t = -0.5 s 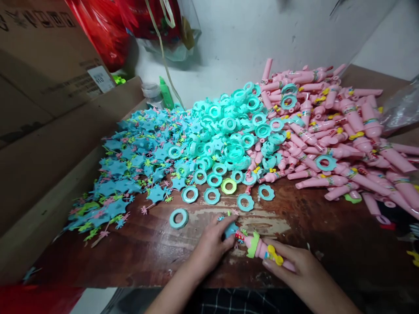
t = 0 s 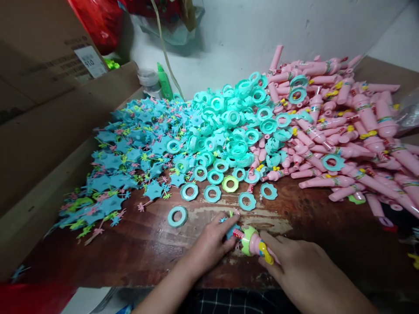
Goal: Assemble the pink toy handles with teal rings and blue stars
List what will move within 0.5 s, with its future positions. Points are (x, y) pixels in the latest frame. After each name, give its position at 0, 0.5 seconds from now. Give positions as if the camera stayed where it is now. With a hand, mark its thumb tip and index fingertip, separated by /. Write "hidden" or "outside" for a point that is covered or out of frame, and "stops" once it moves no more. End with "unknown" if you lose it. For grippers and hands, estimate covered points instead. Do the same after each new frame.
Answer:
pink toy handle with green collar and yellow crank: (259, 247) (264, 234)
blue plastic star: (231, 229) (232, 216)
left hand: (235, 237)/(241, 215) (229, 224)/(229, 199)
right hand: (266, 257)/(255, 244) (264, 250)/(255, 224)

